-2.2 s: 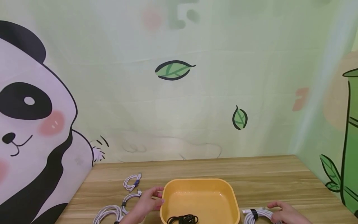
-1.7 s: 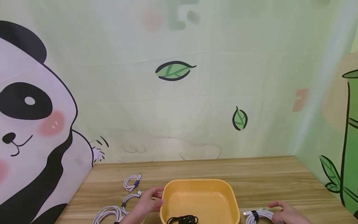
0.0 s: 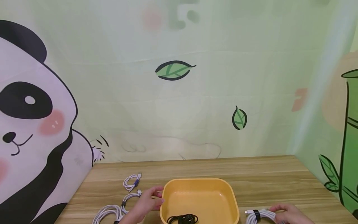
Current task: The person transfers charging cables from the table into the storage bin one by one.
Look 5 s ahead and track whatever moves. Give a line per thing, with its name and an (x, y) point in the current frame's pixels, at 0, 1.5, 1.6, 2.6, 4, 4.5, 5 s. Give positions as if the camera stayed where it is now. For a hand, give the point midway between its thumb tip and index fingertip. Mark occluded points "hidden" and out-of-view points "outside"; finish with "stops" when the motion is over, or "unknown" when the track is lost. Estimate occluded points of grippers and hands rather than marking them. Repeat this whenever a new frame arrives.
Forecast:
large coiled white cable with black strap: (264, 218) (264, 214) (264, 213) (262, 206) (254, 196) (248, 193) (240, 193)
right hand: (263, 207) (263, 201) (263, 200) (261, 192) (253, 181) (246, 179) (240, 177)

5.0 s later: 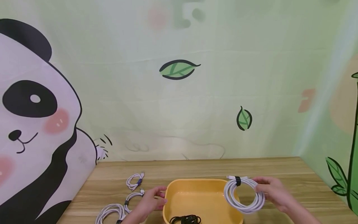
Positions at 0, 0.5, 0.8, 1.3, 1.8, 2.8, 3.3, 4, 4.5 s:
large coiled white cable with black strap: (244, 195) (236, 195) (230, 195) (224, 197) (220, 198) (211, 198) (206, 197) (200, 197) (197, 198)
right hand: (244, 179) (237, 179) (231, 179) (225, 181) (222, 182) (214, 183) (210, 183) (205, 182) (201, 183)

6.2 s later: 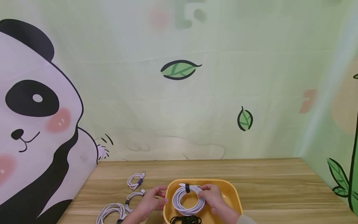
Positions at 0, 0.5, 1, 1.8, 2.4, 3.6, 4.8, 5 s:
right hand: (195, 186) (193, 187) (192, 189) (192, 189) (195, 186) (201, 182) (213, 177) (216, 177)

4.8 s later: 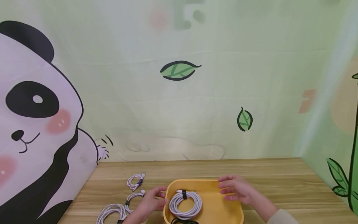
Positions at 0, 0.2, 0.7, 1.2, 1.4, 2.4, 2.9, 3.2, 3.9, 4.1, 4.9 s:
left hand: (167, 189) (167, 189) (167, 189) (167, 189) (168, 189) (167, 189) (167, 189) (166, 188) (161, 186) (159, 187) (147, 189)
right hand: (213, 177) (216, 177) (221, 177) (226, 179) (227, 180) (228, 186) stops

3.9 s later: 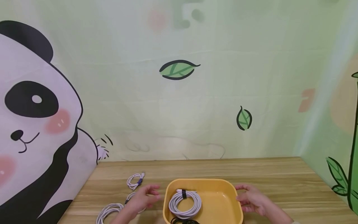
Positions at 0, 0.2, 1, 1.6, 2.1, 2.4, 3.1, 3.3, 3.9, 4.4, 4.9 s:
left hand: (160, 186) (159, 187) (147, 189) (141, 190) (133, 189) (128, 190) (119, 193) (116, 193) (113, 196) (109, 201) (108, 204)

